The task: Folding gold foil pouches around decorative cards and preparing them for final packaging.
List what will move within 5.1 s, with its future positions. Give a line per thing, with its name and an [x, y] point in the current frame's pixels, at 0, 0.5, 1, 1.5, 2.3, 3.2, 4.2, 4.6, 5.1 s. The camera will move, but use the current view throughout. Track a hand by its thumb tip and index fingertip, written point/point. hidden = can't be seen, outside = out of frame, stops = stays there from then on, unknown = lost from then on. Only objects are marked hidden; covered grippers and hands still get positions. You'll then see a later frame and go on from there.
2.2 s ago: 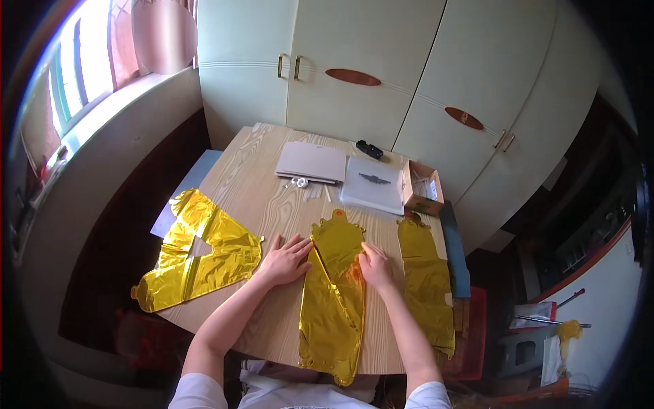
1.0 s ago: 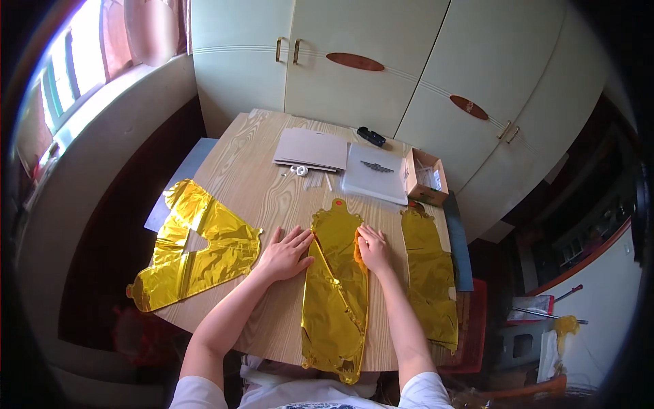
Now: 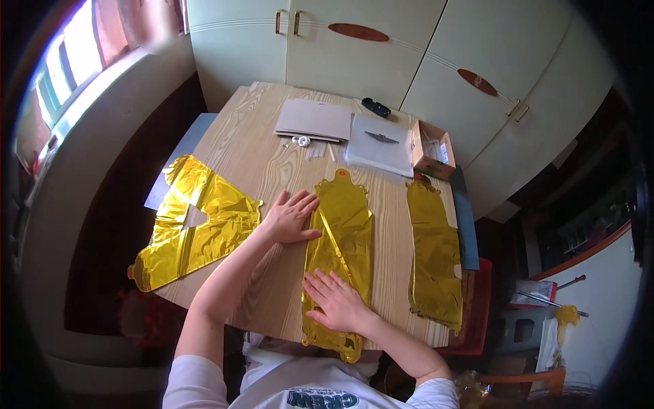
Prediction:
long folded gold foil balloon: [339, 260] [349, 259] [342, 261] [339, 263] [332, 257] [323, 225] [325, 235] [343, 284] [343, 284]
FALL printed card with gray back: [314, 119] [314, 119] [314, 119] [314, 119] [314, 119] [310, 119] [317, 113] [334, 223] [338, 243]
left hand: [319, 234]/[315, 197] [315, 262]/[322, 225] [314, 276]/[332, 232] unknown
right hand: [309, 313]/[306, 281] [306, 313]/[304, 281] [341, 299]/[333, 284] [356, 272]/[360, 250] [355, 192]/[356, 176] [348, 144]/[341, 136] [360, 117]/[359, 115] [387, 245]/[386, 240] [376, 275]/[376, 272]

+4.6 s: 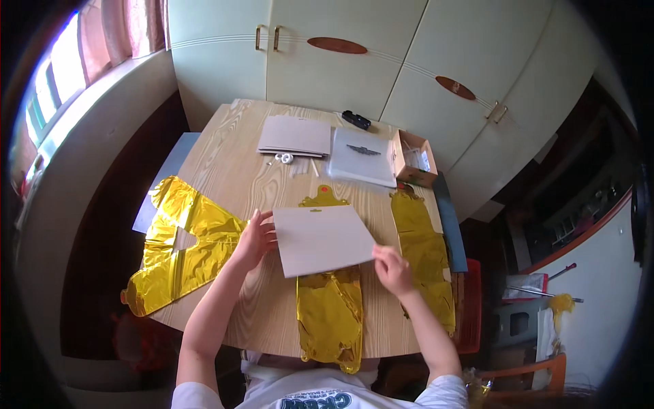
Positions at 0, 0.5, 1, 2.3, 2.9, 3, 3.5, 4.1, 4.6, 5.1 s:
long folded gold foil balloon: [329, 284] [329, 284] [329, 284] [329, 284] [329, 284] [329, 284] [329, 284] [329, 284] [337, 306] [331, 305]
FALL printed card with gray back: [322, 239] [328, 258] stops
left hand: [265, 215]/[275, 212] [297, 256]/[298, 225] [310, 282]/[322, 261] [312, 282]/[325, 272] [313, 281]/[326, 272] unknown
right hand: [375, 257]/[375, 252] [367, 286]/[366, 284] [351, 289]/[347, 274] [353, 288]/[349, 277] [353, 288]/[349, 275] [353, 288]/[349, 275] [352, 288]/[349, 276] [353, 349]/[340, 320] [354, 341]/[342, 333] [355, 294]/[355, 290]

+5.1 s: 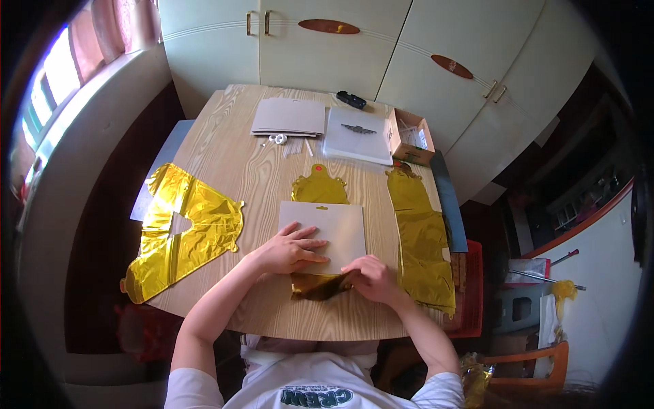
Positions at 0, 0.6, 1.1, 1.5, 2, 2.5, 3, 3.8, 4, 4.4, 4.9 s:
long folded gold foil balloon: [322, 282] [323, 237] [322, 236] [314, 262] [314, 268] [312, 267] [313, 266] [314, 266] [312, 266] stops
FALL printed card with gray back: [322, 237] [321, 236] [320, 236] [312, 261] [312, 267] [309, 268] [309, 267] [310, 266] [310, 265] [305, 269] [305, 269]
left hand: [307, 266]/[324, 257] [306, 261]/[321, 245] [289, 268]/[303, 253] [292, 293]/[286, 288] [280, 295]/[275, 285] [335, 351]/[329, 309] [316, 339]/[308, 297] [278, 290]/[273, 284] [278, 294]/[274, 284] [323, 348]/[323, 310] unknown
right hand: [351, 273]/[350, 268] [345, 272]/[357, 234] [340, 268]/[355, 229] [333, 302]/[347, 260] [333, 304]/[344, 265] [335, 297]/[341, 265] [333, 302]/[342, 263] [332, 301]/[342, 262] [332, 298]/[341, 261] [333, 292]/[338, 259] [335, 287]/[332, 261]

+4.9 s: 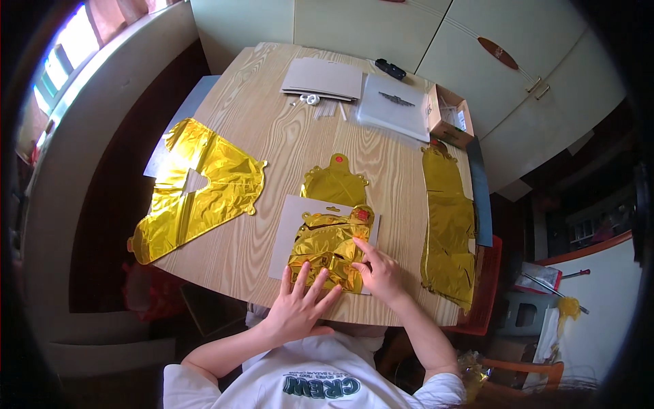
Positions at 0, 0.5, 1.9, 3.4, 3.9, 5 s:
long folded gold foil balloon: [329, 239] [329, 240] [329, 241] hidden hidden [331, 225]
FALL printed card with gray back: [326, 241] [325, 242] [327, 245] [324, 248] [388, 184] [430, 192]
right hand: [354, 264]/[357, 236] [356, 263]/[353, 240] [355, 274]/[367, 245] [367, 211]/[371, 196] [430, 180]/[431, 174] [355, 223]/[370, 202]

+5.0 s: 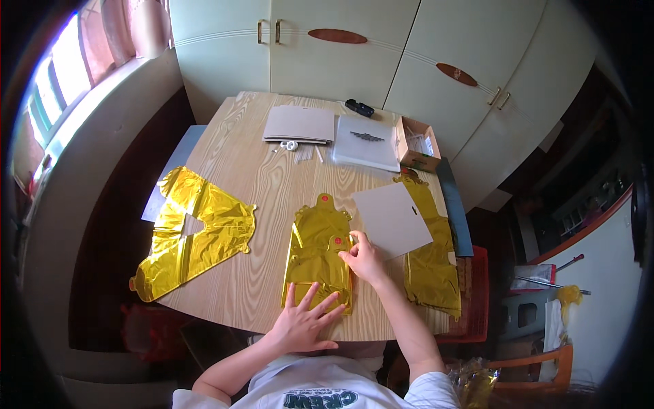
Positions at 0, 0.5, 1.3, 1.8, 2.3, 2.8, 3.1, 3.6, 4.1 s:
right hand: [340, 253]/[352, 233] [346, 255]/[349, 239] [309, 297]/[322, 265] [357, 253]/[355, 245] [353, 250]/[354, 246] [324, 323]/[324, 292] [324, 302]/[333, 265] [315, 264]/[317, 238] [287, 265]/[293, 239]

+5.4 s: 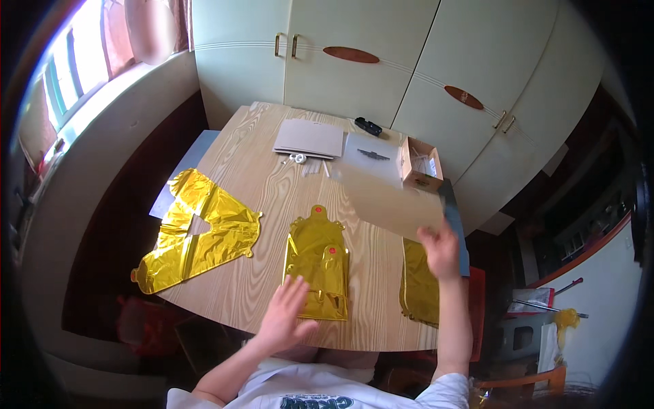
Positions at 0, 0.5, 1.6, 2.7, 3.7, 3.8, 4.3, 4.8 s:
long folded gold foil balloon: [317, 265] [317, 265] [317, 265] [317, 265] [317, 265] [319, 241] stops
FALL printed card with gray back: [393, 202] [308, 334] [312, 327] [315, 312] [320, 298] [320, 297] hidden hidden
left hand: [315, 322]/[307, 284] [271, 311]/[274, 291] [281, 363]/[282, 357] [334, 334]/[334, 303] [341, 319]/[339, 285] [341, 318]/[339, 285] unknown
right hand: [417, 230]/[416, 225] [347, 333]/[336, 323] [350, 333]/[356, 308] [347, 305]/[344, 289] [341, 241]/[341, 234] [338, 233]/[341, 224] [330, 236]/[341, 209] [326, 237]/[343, 207]

